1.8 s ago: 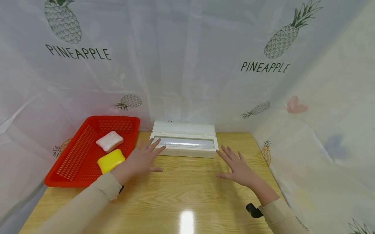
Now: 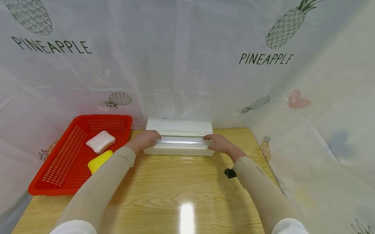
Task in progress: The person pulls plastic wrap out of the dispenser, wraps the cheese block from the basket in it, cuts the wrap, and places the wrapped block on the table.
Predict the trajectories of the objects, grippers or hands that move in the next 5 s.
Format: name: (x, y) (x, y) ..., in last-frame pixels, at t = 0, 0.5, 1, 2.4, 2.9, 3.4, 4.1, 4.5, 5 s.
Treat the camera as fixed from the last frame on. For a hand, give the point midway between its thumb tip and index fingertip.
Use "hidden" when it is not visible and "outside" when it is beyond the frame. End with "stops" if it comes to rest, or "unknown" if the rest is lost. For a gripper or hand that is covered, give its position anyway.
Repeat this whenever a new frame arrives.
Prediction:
clear plastic wrap sheet: hidden (182, 141) (181, 141) (180, 138) (179, 134) (179, 129) (180, 120) (179, 121) (177, 135)
left hand: (157, 142) (157, 142) (155, 140) (150, 133) (147, 126) (142, 116) (138, 91) (133, 91) (126, 127)
right hand: (207, 144) (205, 143) (205, 143) (212, 132) (215, 122) (219, 110) (229, 90) (235, 91) (243, 124)

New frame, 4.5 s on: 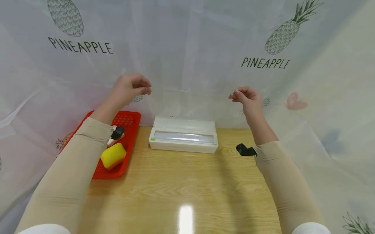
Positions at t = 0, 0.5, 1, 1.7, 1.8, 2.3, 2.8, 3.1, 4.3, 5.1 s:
clear plastic wrap sheet: (187, 115) (187, 125) (184, 150) (182, 172) (181, 172) (182, 174) (182, 175) (182, 176) stops
left hand: (149, 88) (143, 117) (137, 165) (143, 210) (142, 211) (144, 214) (147, 212) (147, 214) (119, 153) (118, 154)
right hand: (237, 90) (243, 118) (243, 162) (226, 199) (223, 200) (218, 202) (216, 202) (215, 202) (182, 167) (155, 178)

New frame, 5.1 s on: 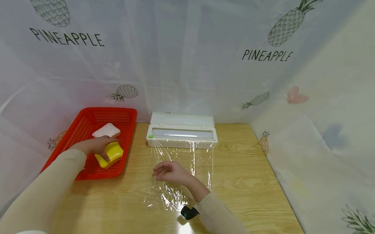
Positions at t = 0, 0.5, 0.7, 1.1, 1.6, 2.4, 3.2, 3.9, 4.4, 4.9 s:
yellow cheese block: (110, 155) (110, 156) (110, 156) (107, 151) (114, 145) (153, 160) (182, 160) (183, 168) (182, 176) (181, 176)
left hand: (113, 153) (116, 157) (115, 157) (112, 148) (116, 146) (158, 165) (177, 162) (172, 172) (172, 181) (172, 182)
right hand: (154, 178) (153, 179) (153, 176) (154, 175) (164, 174) (167, 171) (192, 167) (193, 178) (192, 188) (192, 188)

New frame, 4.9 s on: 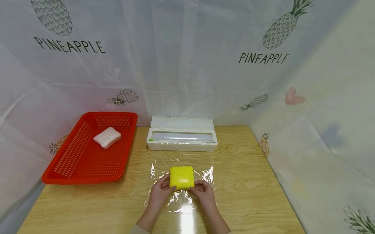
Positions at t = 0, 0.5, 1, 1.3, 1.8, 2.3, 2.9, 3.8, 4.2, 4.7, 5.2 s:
left hand: (172, 184) (170, 188) (172, 189) (168, 193) (152, 206) (146, 216) (146, 215) (146, 214) (146, 206) (146, 195) (147, 190)
right hand: (193, 189) (194, 192) (193, 193) (197, 194) (212, 204) (217, 217) (217, 217) (217, 213) (218, 203) (219, 195) (221, 188)

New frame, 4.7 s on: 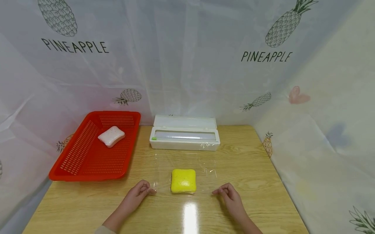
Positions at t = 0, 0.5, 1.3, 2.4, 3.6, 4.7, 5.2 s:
left hand: (149, 193) (149, 187) (154, 186) (150, 183) (161, 185) (178, 190) (180, 189)
right hand: (221, 194) (222, 187) (216, 185) (216, 185) (205, 188) (185, 193) (185, 187)

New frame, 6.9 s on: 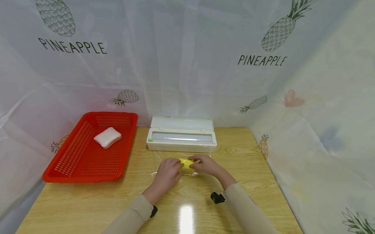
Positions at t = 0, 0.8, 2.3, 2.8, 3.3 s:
left hand: (183, 172) (183, 165) (157, 181) (153, 173) (155, 171)
right hand: (189, 165) (206, 168) (207, 174) (209, 177) (213, 173)

